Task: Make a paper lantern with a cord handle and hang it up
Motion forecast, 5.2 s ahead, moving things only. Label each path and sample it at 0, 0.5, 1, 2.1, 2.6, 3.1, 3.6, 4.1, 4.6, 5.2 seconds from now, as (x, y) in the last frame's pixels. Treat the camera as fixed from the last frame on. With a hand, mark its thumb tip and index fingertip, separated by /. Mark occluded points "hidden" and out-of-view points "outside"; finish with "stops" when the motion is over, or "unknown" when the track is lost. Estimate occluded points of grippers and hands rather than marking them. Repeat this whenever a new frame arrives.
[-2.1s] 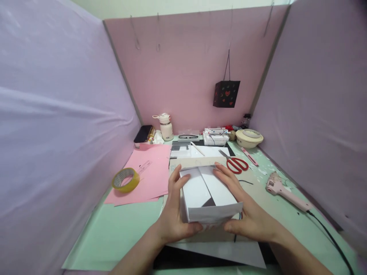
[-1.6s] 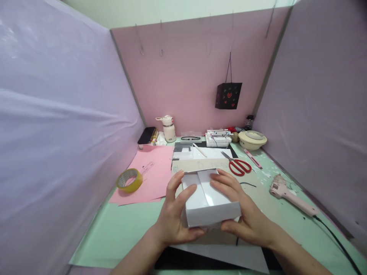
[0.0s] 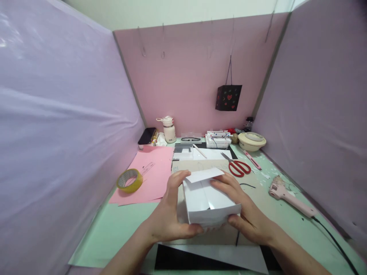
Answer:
white paper lantern box: (210, 200) (208, 201) (207, 202) (207, 202) (207, 202) (206, 202) (207, 203) (206, 203) (206, 202) (206, 191)
left hand: (201, 231)/(188, 175) (202, 231)/(191, 175) (203, 230)/(196, 179) (201, 228)/(201, 193) (203, 223)/(201, 191) (206, 227)/(192, 181) (204, 225)/(192, 183) (203, 225)/(196, 189) (207, 226)/(196, 187) (200, 205)/(195, 171)
right hand: (226, 222)/(214, 185) (224, 203)/(216, 182) (224, 200)/(224, 174) (221, 201)/(219, 183) (222, 200)/(219, 181) (221, 199)/(217, 177) (223, 201)/(216, 178) (222, 201)/(215, 179) (222, 201)/(215, 178) (223, 196)/(213, 168)

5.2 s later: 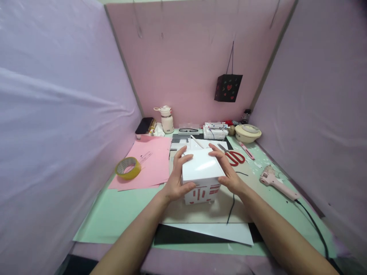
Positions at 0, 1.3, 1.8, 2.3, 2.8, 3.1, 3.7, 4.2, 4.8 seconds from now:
white paper lantern box: (202, 176) (203, 178) (203, 179) (203, 179) (203, 179) (203, 179) (203, 179) (204, 178) (194, 188)
left hand: (196, 188)/(192, 158) (197, 193)/(193, 164) (197, 192)/(195, 164) (197, 192)/(193, 166) (196, 193)/(194, 168) (196, 192)/(194, 168) (199, 193)/(195, 167) (196, 195)/(204, 166) (180, 159)/(191, 165)
right hand: (218, 180)/(209, 156) (220, 187)/(211, 159) (218, 188)/(213, 159) (217, 188)/(209, 166) (217, 189)/(209, 167) (217, 189)/(209, 166) (217, 188)/(211, 164) (217, 188)/(211, 163) (210, 210)/(207, 177)

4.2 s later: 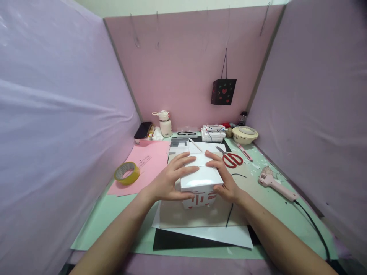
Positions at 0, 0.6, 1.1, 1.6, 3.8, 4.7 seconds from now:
white paper lantern box: (201, 180) (192, 191) (197, 181) (195, 183) hidden hidden
left hand: (193, 198)/(201, 169) (178, 162)/(189, 168) (177, 170)/(181, 188) (195, 201)/(179, 160) unknown
right hand: (214, 190)/(207, 165) (208, 212)/(202, 180) (205, 198)/(200, 162) (200, 193)/(196, 161) unknown

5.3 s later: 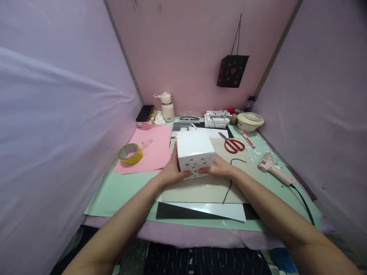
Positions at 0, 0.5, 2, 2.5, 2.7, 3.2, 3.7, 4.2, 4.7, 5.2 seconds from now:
white paper lantern box: hidden (192, 148) (198, 164) (204, 162) stops
short black cord: (231, 183) (231, 183) (231, 183) (231, 183) (231, 183) (231, 183) (234, 163) (263, 164) (246, 155) (247, 158)

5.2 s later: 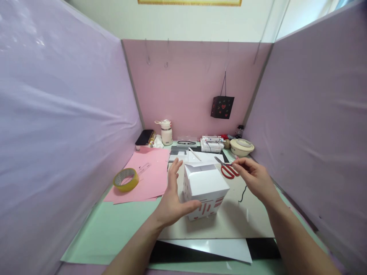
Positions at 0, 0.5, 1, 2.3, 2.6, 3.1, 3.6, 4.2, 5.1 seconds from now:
white paper lantern box: (205, 191) (206, 191) (210, 188) (209, 187) (209, 187) (210, 188) (204, 185) (199, 185) (199, 204)
short black cord: (245, 186) (233, 199) (233, 199) (233, 199) (234, 198) (235, 196) (236, 194) (234, 178) (215, 157)
left hand: (199, 200)/(181, 162) (200, 204)/(184, 164) (203, 206)/(181, 168) (206, 198)/(206, 169) (205, 197)/(206, 169) (207, 198)/(206, 168) (198, 190)/(192, 155) (193, 192)/(186, 156) (179, 196)/(208, 168)
right hand: (234, 164)/(232, 166) (233, 177)/(229, 170) (216, 192)/(227, 165) (223, 197)/(217, 176) unknown

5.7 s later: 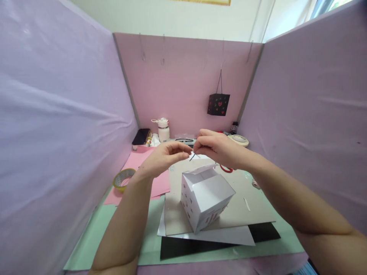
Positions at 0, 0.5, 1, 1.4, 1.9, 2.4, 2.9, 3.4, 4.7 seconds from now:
short black cord: (194, 155) (187, 155) (167, 137) (176, 154) (174, 174) (180, 170) (175, 159) stops
pink hot glue gun: (255, 184) (255, 184) (255, 184) (260, 183) (263, 183) (266, 176) (246, 165) (210, 161) (207, 161)
left hand: (189, 154)/(191, 151) (189, 169)/(186, 169) (177, 139)/(174, 138) (186, 160)/(184, 157) (184, 178)/(185, 178) (189, 173)/(190, 172) (186, 162)/(183, 163) stops
right hand: (196, 149)/(196, 155) (180, 145)/(179, 146) (210, 157)/(209, 157) (243, 176)/(238, 169) (263, 189)/(265, 183) (265, 179)/(265, 177) (255, 175)/(249, 185) (217, 168)/(214, 173) (212, 168)/(206, 168)

